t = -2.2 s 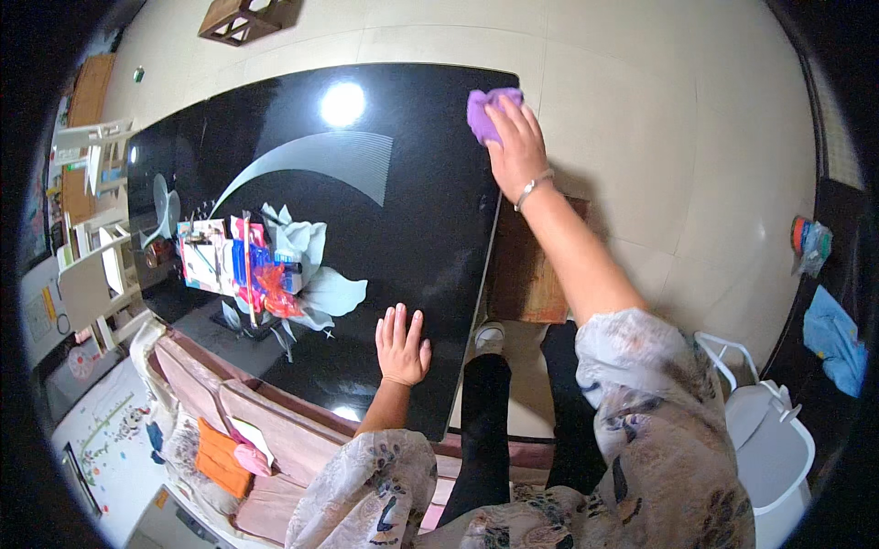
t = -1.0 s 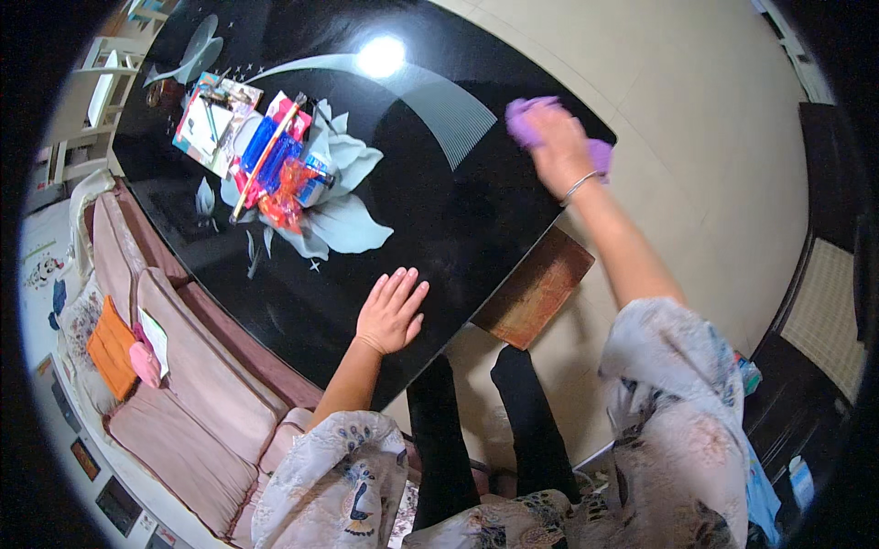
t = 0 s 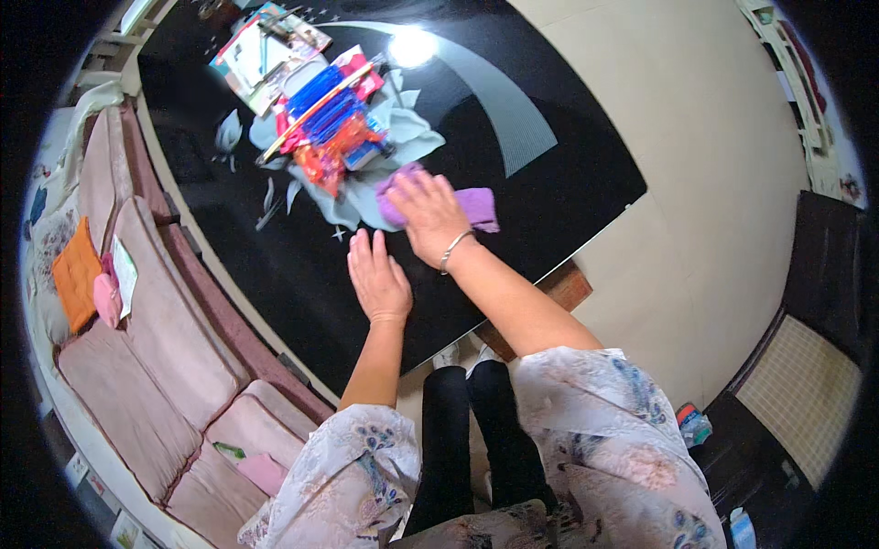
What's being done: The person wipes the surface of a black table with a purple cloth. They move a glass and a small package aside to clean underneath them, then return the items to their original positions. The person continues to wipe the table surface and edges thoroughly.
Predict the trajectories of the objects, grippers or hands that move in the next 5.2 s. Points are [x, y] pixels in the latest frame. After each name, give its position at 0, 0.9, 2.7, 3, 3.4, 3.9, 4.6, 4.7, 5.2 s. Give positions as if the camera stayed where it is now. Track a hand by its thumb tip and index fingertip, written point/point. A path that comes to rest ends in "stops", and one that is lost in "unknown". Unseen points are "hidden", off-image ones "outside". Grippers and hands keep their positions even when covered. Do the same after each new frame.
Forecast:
purple cloth: [437, 203] [572, 139] [596, 193] [588, 167] [579, 169] [556, 160] [555, 198] [569, 199] [552, 186]
left hand: [389, 259]/[376, 231] [503, 149]/[483, 124] [517, 150]/[493, 126] [519, 151]/[494, 128] [568, 125]/[569, 97] [568, 89]/[562, 80] [568, 87]/[564, 83] stops
right hand: [411, 218]/[395, 192] [570, 158]/[560, 123] [597, 192]/[583, 176] [600, 174]/[583, 161] [583, 168]/[573, 154] [558, 171]/[547, 155] [560, 203]/[553, 196] [576, 205]/[566, 194] [559, 184]/[549, 181]

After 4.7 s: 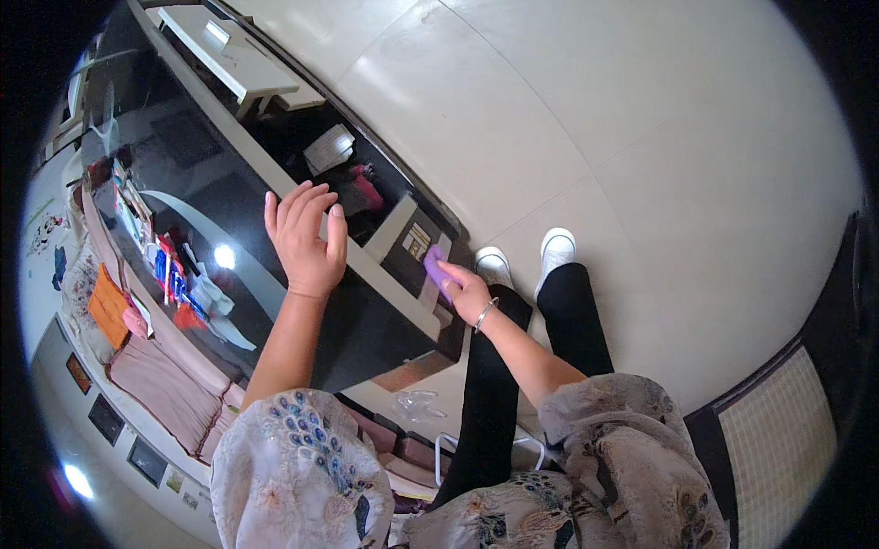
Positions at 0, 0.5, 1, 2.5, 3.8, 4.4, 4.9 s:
purple cloth: [438, 270] [443, 234] [396, 229] [381, 256] [361, 244] [289, 158] [215, 115]
left hand: [333, 207]/[333, 197] [345, 200]/[344, 192] [343, 201]/[343, 194] [276, 233]/[247, 213] [282, 243]/[252, 222] [307, 243]/[275, 218] [317, 242]/[280, 213]
right hand: [443, 281]/[438, 262] [451, 232]/[443, 225] [409, 234]/[399, 224] [389, 261]/[384, 242] [390, 280]/[378, 252] [297, 169]/[291, 141] [241, 135]/[208, 142]

